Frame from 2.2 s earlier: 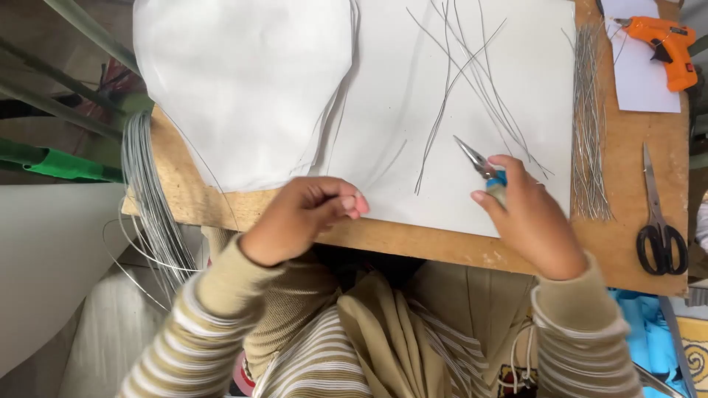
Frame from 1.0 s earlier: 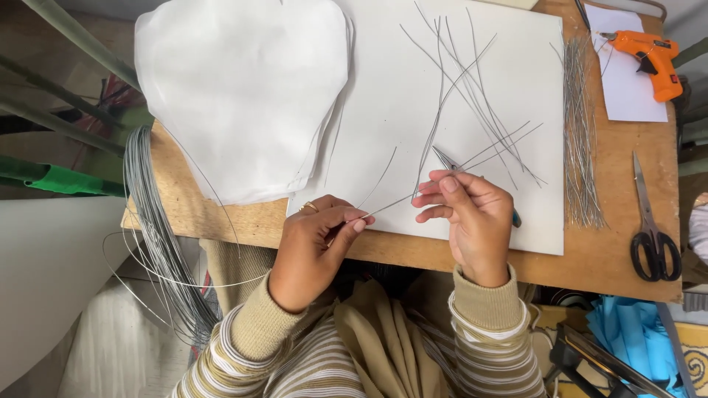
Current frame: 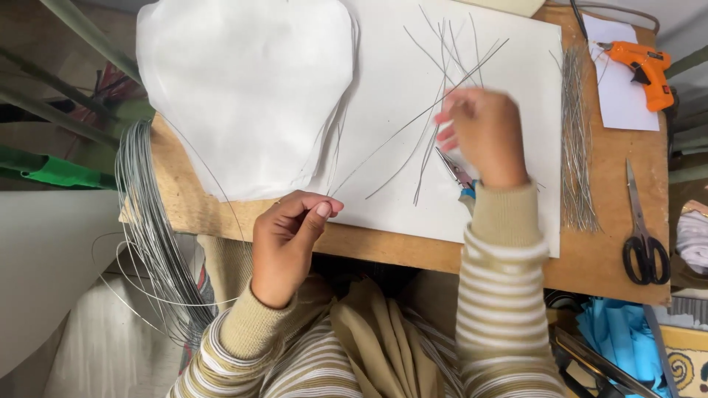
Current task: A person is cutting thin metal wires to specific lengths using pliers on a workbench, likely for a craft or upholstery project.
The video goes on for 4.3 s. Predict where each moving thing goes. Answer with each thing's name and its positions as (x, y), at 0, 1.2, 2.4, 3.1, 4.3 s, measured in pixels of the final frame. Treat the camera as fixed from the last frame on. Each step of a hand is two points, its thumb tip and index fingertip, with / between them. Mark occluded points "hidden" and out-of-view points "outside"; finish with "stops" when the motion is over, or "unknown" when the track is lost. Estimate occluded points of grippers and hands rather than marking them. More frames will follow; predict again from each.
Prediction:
straight thin wire piece: (415, 119) (388, 200) (408, 234) (408, 235) (433, 151)
thin silver wire piece: hidden (377, 230) (406, 236) (406, 237) (389, 247)
left hand: (327, 202)/(338, 205) (390, 206)/(394, 190) (402, 243)/(410, 231) (401, 239)/(409, 231) (425, 146)/(429, 161)
right hand: (455, 104)/(444, 102) (381, 246)/(384, 246) (438, 202)/(440, 188) (431, 209)/(441, 178) (454, 202)/(420, 189)

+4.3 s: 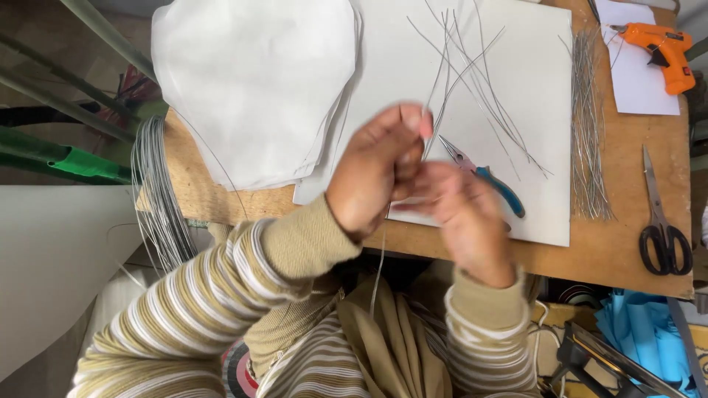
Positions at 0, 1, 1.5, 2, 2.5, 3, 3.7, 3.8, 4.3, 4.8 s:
straight thin wire piece: (426, 127) (440, 122) (441, 114) (441, 127) (466, 125) (460, 89) (453, 119) (452, 124) (446, 144) (432, 114)
thin silver wire piece: (386, 227) (435, 144) (433, 142) (429, 160) (448, 175) (416, 155) (413, 135) (417, 138) (441, 155) (429, 126)
left hand: (418, 123)/(422, 138) (479, 22)/(447, 30) (471, 3)/(450, 10) (488, 4)/(455, 23) outside outside (479, 14)/(451, 5) (476, 22)/(450, 13) outside outside
right hand: (451, 181)/(418, 170) (426, 202)/(409, 204) (415, 215)/(397, 217) (408, 218)/(398, 201) (392, 238)/(393, 233) (350, 245)/(341, 245) (330, 257)/(316, 239) (383, 232)/(368, 230) (422, 197)/(411, 182) (399, 194)/(394, 195)

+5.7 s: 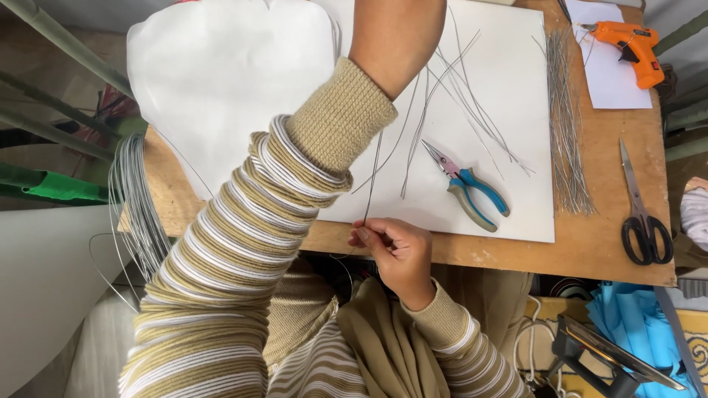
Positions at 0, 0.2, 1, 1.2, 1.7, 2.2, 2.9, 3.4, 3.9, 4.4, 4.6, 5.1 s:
blue-handled pliers: (460, 179) (460, 179) (460, 179) (460, 179) (460, 179) (454, 182) (442, 213) (435, 252) (424, 236) (423, 226) (421, 223) (416, 222)
straight thin wire piece: (381, 138) (377, 132) (418, 118) (417, 116) (390, 119) (389, 126) (405, 123) (427, 126) (456, 137) (449, 122) (447, 117) (439, 114)
thin silver wire piece: (379, 142) (376, 136) (420, 118) (421, 116) (394, 114) (391, 116) (406, 121) (429, 122) (457, 134) (450, 119) (445, 113) (437, 110)
left hand: (423, 16)/(419, 3) (409, 27)/(411, 14) (417, 123)/(439, 103) (408, 191)/(412, 155) (390, 177)/(391, 175) (389, 166)/(389, 163) (402, 146)/(407, 149) (416, 144)/(421, 152) (435, 159)/(439, 164) (436, 140)/(436, 151) (430, 140)/(433, 150) (421, 140)/(427, 153)
right hand: (359, 226)/(354, 225) (360, 225)/(355, 225) (383, 219)/(382, 217) (381, 218)/(376, 219) (385, 224)/(380, 212) (453, 197)/(469, 195) (468, 230)/(444, 223) (469, 275)/(442, 236) (450, 253)/(428, 228) (450, 234)/(421, 224) (450, 232)/(426, 243) (438, 223)/(434, 252)

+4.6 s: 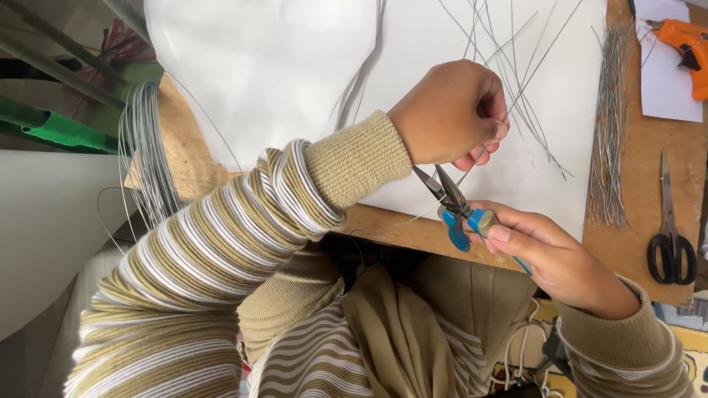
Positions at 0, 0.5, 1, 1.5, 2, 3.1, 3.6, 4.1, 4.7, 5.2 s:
blue-handled pliers: (464, 216) (463, 214) (452, 206) (456, 197) (458, 193) (455, 186) (468, 179) (504, 175) (515, 175) (515, 175)
straight thin wire piece: (514, 102) (498, 98) (485, 94) (474, 90) (475, 83) (465, 81) (437, 27) (402, 53) (482, 142) (450, 154)
thin silver wire piece: (513, 97) (497, 93) (484, 91) (474, 85) (475, 80) (471, 78) (439, 29) (404, 53) (484, 140) (456, 143)
left hand: (489, 126)/(492, 138) (472, 125)/(476, 139) (458, 126)/(463, 144) (455, 117)/(463, 132) (464, 108)/(466, 121) (450, 99)/(455, 108) (428, 56)/(439, 51) (405, 98)/(400, 102) (444, 190)/(446, 190) (450, 155)/(448, 145)
right hand: (489, 228)/(458, 235) (481, 217)/(468, 246) (471, 211)/(476, 242) (466, 207)/(469, 228) (460, 216)/(448, 204) (455, 207)/(474, 215) (463, 195)/(485, 188) (488, 188)/(523, 156) (494, 159)/(488, 139) (436, 190)/(436, 184)

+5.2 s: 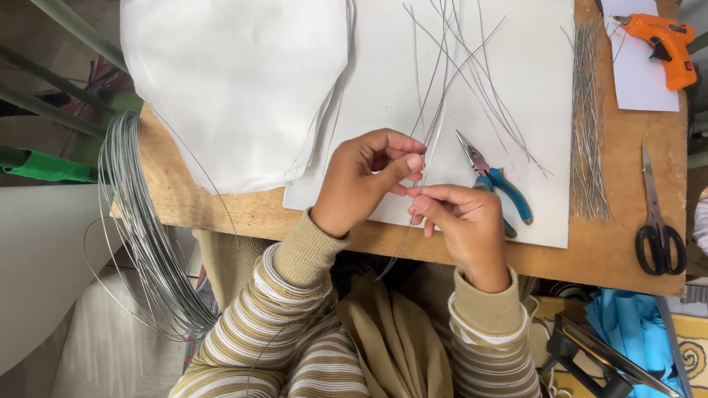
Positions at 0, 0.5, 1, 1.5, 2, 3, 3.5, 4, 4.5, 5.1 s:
straight thin wire piece: (426, 160) (416, 171) (342, 108) (385, 146) (401, 222) (413, 222) (409, 209) (422, 199) (418, 202) (423, 196)
thin silver wire piece: (431, 149) (425, 149) (444, 95) stops
long wire strand of coil: hidden hidden hidden hidden (393, 312) (347, 311) (350, 305) (359, 307) stops
left hand: (424, 162)/(423, 152) (411, 146)/(412, 147) (330, 86)/(332, 92) (388, 133)/(391, 136) (402, 204)/(401, 206) (409, 220)/(412, 222) (403, 206)/(403, 213) (420, 202)/(417, 212) (411, 208)/(406, 219) (415, 202)/(422, 207)
right hand: (416, 197)/(416, 190) (409, 197)/(409, 195) (454, 129)/(450, 114) (267, 367)/(244, 368) (417, 187)/(424, 188) (496, 151)/(487, 156) (507, 132)/(498, 130) (511, 130)/(496, 122) (518, 146)/(505, 119) (493, 139)/(495, 141)

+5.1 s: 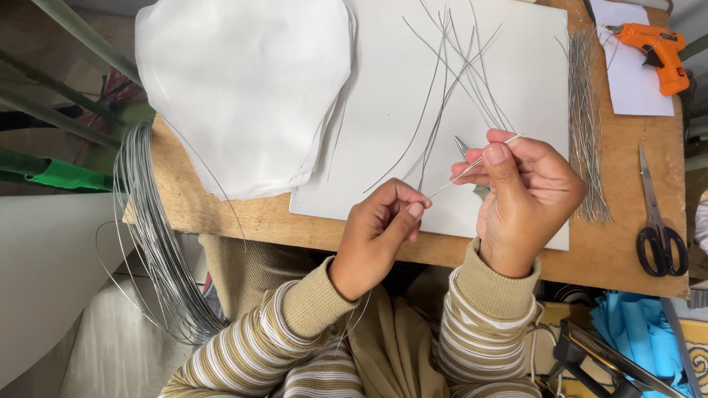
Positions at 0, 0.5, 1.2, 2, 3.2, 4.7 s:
blue-handled pliers: (480, 181) (480, 181) (480, 181) (480, 181) (480, 181) (408, 253)
straight thin wire piece: (426, 199) (448, 203) (475, 161) (483, 131) (395, 120) (424, 119)
long wire strand of coil: (363, 310) (354, 317) (360, 286) (410, 218) (347, 272) (358, 282)
left hand: (418, 205)/(425, 210) (443, 203)/(452, 221) (418, 201)/(431, 218) (400, 226)/(416, 233) (380, 210)/(383, 212) (412, 184)/(410, 185)
right hand: (492, 144)/(494, 146) (504, 136)/(506, 139) (581, 50)/(579, 54) (557, 16)/(553, 36) (520, 137)/(516, 141) (455, 269)/(456, 288)

